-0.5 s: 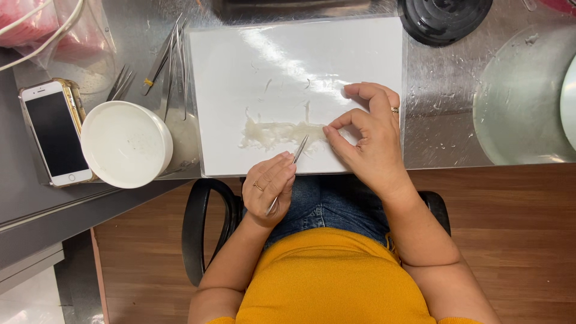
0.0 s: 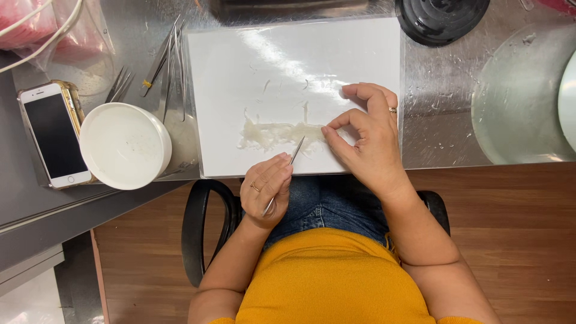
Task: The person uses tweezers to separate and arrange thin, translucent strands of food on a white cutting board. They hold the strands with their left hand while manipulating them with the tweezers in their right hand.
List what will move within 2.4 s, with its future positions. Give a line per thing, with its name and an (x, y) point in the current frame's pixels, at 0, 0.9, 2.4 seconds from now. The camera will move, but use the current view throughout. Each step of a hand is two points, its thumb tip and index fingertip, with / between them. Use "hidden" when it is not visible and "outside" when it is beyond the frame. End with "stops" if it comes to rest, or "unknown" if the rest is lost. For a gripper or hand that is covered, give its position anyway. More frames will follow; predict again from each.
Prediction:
metal tweezers: (285, 175) (140, 204) (288, 174)
left hand: (290, 175)/(293, 168) (137, 194)/(139, 192) (291, 175)/(294, 167)
right hand: (324, 126)/(332, 128) (331, 140)/(326, 127) (323, 133)/(330, 130)

